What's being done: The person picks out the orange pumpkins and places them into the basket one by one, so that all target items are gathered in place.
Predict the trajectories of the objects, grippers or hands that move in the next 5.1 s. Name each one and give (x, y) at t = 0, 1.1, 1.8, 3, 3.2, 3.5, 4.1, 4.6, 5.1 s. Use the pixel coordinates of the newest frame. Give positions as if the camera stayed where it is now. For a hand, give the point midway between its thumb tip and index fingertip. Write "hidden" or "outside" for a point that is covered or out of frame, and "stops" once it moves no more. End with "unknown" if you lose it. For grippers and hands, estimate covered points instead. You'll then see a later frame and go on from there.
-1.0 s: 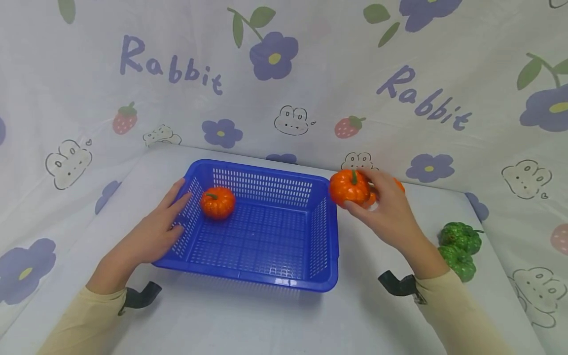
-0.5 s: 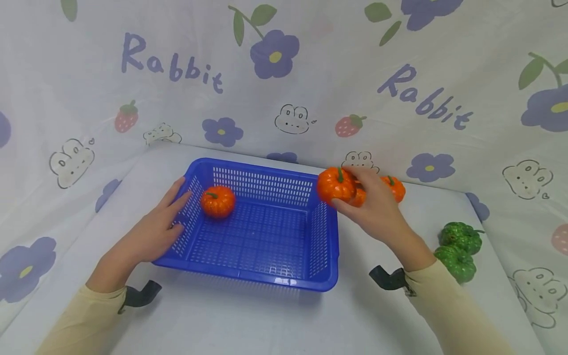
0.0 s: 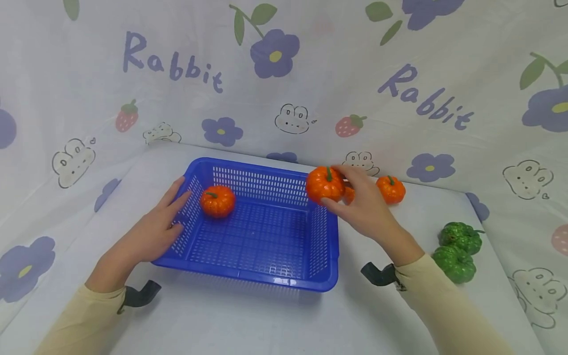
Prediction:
small orange pumpkin: (325, 186) (313, 188) (308, 191) (296, 201) (294, 203) (294, 204) (294, 208) (293, 212) (292, 213)
right hand: (328, 183) (318, 185) (313, 188) (301, 197) (298, 200) (299, 201) (298, 203) (297, 208) (297, 209)

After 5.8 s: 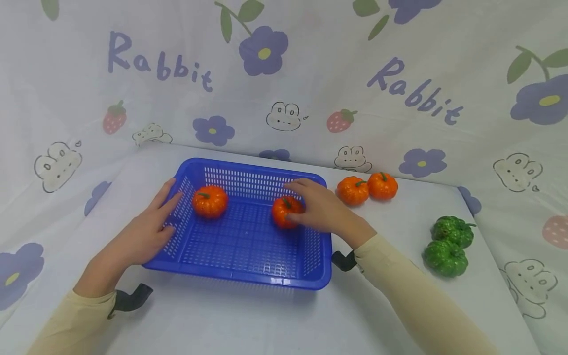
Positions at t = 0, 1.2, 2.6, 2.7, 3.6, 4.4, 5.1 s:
right hand: (289, 200) (324, 179) (351, 178) (352, 178) (361, 180) stops

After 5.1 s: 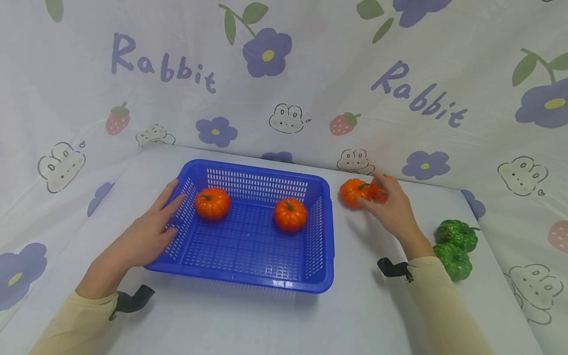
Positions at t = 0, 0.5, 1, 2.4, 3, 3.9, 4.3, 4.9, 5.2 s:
small orange pumpkin: (355, 193) (355, 193) (355, 193) (353, 193) (352, 194) (354, 184) (352, 181) (345, 173) (337, 168)
right hand: (363, 185) (361, 188) (359, 188) (354, 191) (354, 191) (357, 182) (357, 179) (350, 173) (345, 169)

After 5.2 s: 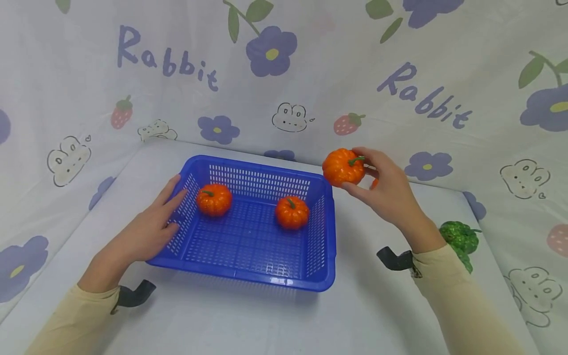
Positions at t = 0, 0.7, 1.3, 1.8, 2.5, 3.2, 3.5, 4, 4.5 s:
small orange pumpkin: (343, 168) (328, 165) (302, 164) (287, 167) (266, 174) (243, 186) (236, 191) (226, 202) (219, 210)
right hand: (348, 169) (335, 166) (309, 165) (295, 168) (275, 173) (252, 184) (246, 189) (237, 199) (230, 207)

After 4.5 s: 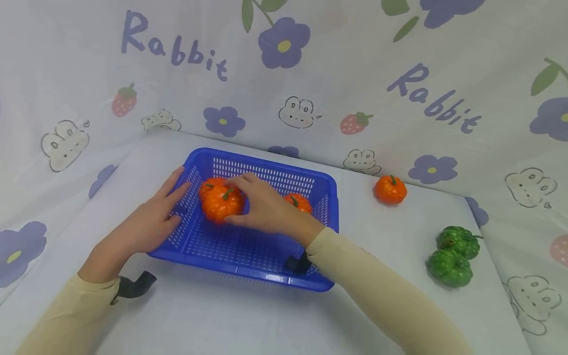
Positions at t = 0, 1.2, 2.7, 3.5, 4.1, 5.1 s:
small orange pumpkin: (223, 204) (210, 224) (203, 231) stops
right hand: (235, 201) (224, 218) (219, 222) (224, 198) (246, 174) (294, 163)

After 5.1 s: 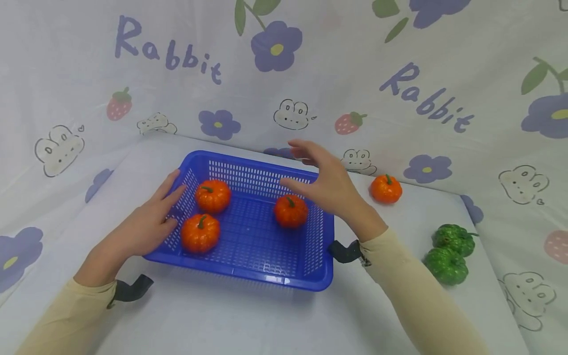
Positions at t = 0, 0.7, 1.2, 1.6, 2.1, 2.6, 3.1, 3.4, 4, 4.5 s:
right hand: (289, 164) (313, 164) (329, 165) (345, 165) (365, 164) (378, 163) (387, 164) (391, 165) (393, 168) (394, 170)

